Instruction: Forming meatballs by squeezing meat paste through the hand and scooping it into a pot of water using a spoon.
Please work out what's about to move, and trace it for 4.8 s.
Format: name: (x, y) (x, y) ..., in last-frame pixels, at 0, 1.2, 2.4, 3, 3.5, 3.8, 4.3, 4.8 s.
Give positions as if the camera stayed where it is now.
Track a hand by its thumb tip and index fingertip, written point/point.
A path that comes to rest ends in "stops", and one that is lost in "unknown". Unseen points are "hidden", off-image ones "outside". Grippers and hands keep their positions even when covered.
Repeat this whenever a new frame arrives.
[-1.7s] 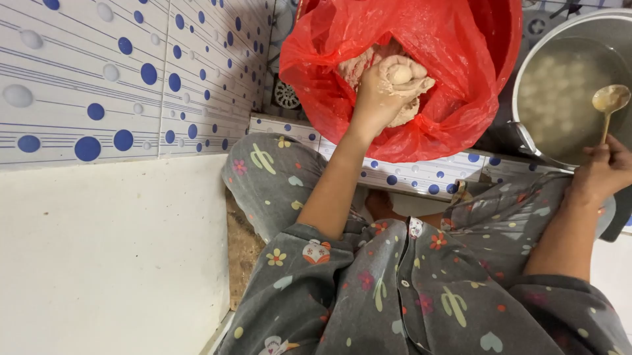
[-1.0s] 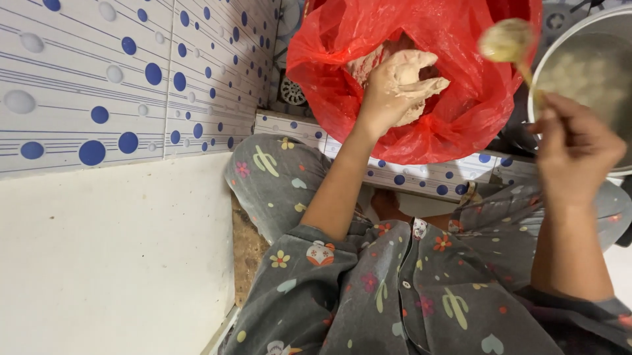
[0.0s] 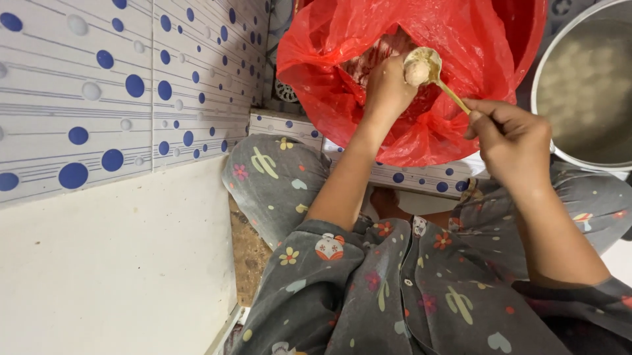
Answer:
gold spoon: (438, 82) (453, 110) (625, 101) outside stops
handful of meat paste: hidden (418, 98) (389, 89) (397, 88) (397, 98) (400, 98) stops
pale meatball: hidden hidden (378, 60) (385, 58) (392, 57) (393, 58) (395, 61) (401, 67)
left hand: (412, 83)/(415, 71) (430, 80)/(416, 55) (410, 68)/(396, 61) (414, 77)/(413, 61) (420, 71)/(408, 65) (427, 73)/(420, 59) (431, 76)/(421, 64) (429, 79)/(420, 60)
right hand: (475, 113)/(466, 103) (482, 145)/(477, 141) (626, 143)/(623, 128) (628, 155)/(626, 140) stops

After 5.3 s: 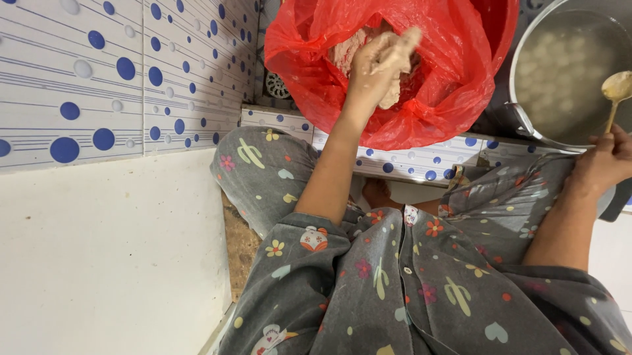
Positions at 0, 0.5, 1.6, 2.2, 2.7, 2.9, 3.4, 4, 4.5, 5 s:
gold spoon: (615, 103) (614, 102) (433, 46) (423, 85) (572, 84) (578, 84) (453, 93) (425, 86) (550, 71) (592, 92)
handful of meat paste: (391, 81) (393, 88) (394, 98) (390, 83) (388, 72) (387, 74) (389, 89) (395, 68) (381, 77) (387, 76)
pale meatball: (388, 51) (388, 52) (388, 59) (403, 74) (557, 74) hidden hidden hidden hidden hidden
left hand: (411, 38)/(405, 56) (414, 64)/(412, 55) (417, 71)/(405, 76) (391, 81)/(397, 72) (395, 74)/(382, 81) (397, 75)/(381, 81) (405, 53)/(379, 34) (411, 48)/(412, 42) (398, 64)/(391, 58) (408, 69)/(403, 56)
right hand: (607, 136)/(606, 122) (607, 136)/(605, 120) (479, 93)/(462, 76) (461, 109)/(452, 101) (584, 111)/(575, 101) (584, 114)/(577, 99) (482, 119)/(477, 114) (465, 109)/(452, 102) (570, 109)/(568, 96) (589, 129)/(589, 118)

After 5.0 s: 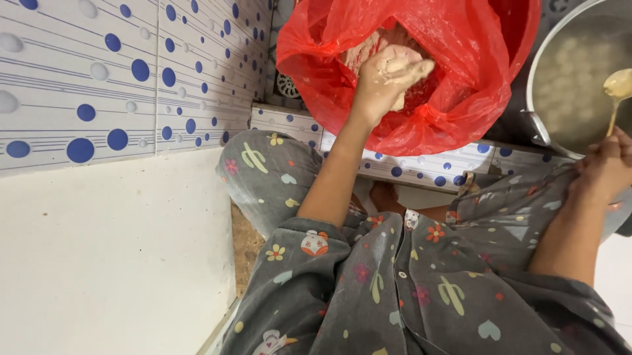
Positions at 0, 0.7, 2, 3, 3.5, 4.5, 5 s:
gold spoon: (616, 101) (611, 94) (611, 94) (615, 94) (520, 47) (435, 83) (579, 73)
handful of meat paste: (400, 79) (403, 71) (409, 87) (409, 89) (409, 85) (403, 76) (401, 72)
pale meatball: hidden hidden (403, 54) (404, 54) (408, 60) (414, 73) (563, 61)
left hand: (422, 73)/(417, 59) (394, 63)/(418, 47) (432, 68)/(428, 60) (436, 67)/(438, 58) (435, 74)/(427, 54) (403, 80)/(408, 72) (403, 71)/(392, 80)
right hand: (610, 139)/(611, 127) (602, 128)/(598, 117) (606, 127)/(601, 119) (605, 132)/(603, 119) (549, 99)/(547, 83) (473, 111)/(464, 101) (596, 99)/(587, 91)

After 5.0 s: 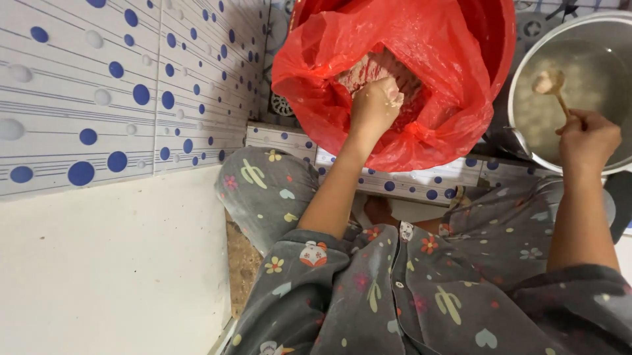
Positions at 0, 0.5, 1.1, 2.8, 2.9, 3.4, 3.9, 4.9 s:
gold spoon: (558, 95) (552, 104) (463, 105) hidden hidden hidden (615, 150) (431, 80)
handful of meat paste: (393, 96) (393, 96) (393, 107) (396, 93) (394, 93) (398, 95) (395, 101) (402, 107)
left hand: (395, 94)/(385, 103) (396, 95)/(384, 104) (408, 90)/(381, 92) (414, 93)/(410, 82) (416, 100)/(407, 83) (406, 81)/(407, 83) (408, 92)/(400, 93) (421, 98)/(410, 97)
right hand: (575, 119)/(566, 111) (564, 123)/(561, 115) (496, 135)/(489, 126) (603, 163)/(597, 164) (602, 158)/(592, 167) (610, 157)/(590, 165) (603, 157)/(590, 167) (483, 128)/(462, 107)

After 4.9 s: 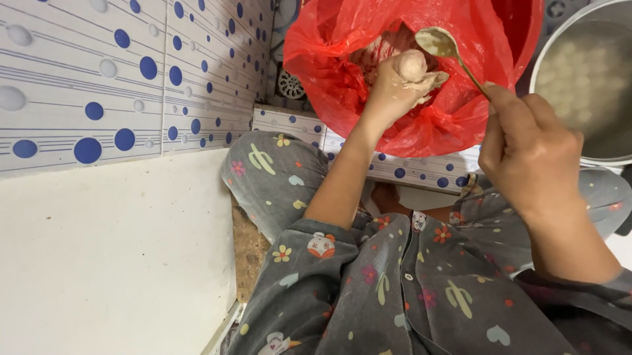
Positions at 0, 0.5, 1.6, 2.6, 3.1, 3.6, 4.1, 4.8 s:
gold spoon: (457, 58) (440, 83) (578, 65) (424, 105) (434, 105) (427, 102) (512, 74) (614, 106)
handful of meat paste: (421, 89) hidden (415, 87) (403, 83) (402, 77) (410, 82) (401, 82) (408, 85)
pale meatball: (411, 64) (417, 76) hidden hidden hidden hidden hidden hidden
left hand: (442, 79)/(430, 78) (416, 85)/(417, 85) (431, 82)/(411, 87) (408, 56)/(401, 62) (379, 44)/(406, 50) (407, 55)/(425, 65) (412, 49)/(411, 50) (428, 65)/(426, 77)
right hand: (510, 111)/(490, 88) (477, 114)/(464, 104) (586, 102)/(578, 99) (443, 146)/(441, 129) (473, 151)/(456, 132) (476, 137)/(455, 111) (534, 125)/(530, 112) (605, 145)/(603, 130)

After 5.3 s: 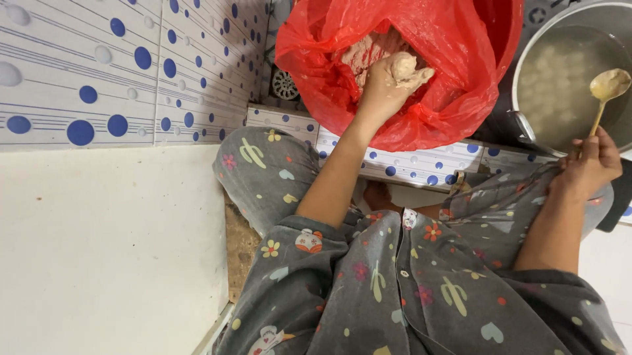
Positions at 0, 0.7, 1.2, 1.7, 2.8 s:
gold spoon: (602, 102) (599, 100) (598, 100) (599, 99) (436, 65)
left hand: (431, 74)/(410, 81) (425, 74)/(414, 75) (429, 63)/(426, 63) (426, 72)/(416, 77) (433, 84)/(424, 85)
right hand: (594, 137)/(594, 125) (588, 138)/(589, 123) (589, 138)/(589, 123) (590, 135)/(590, 125) (481, 112)/(464, 95)

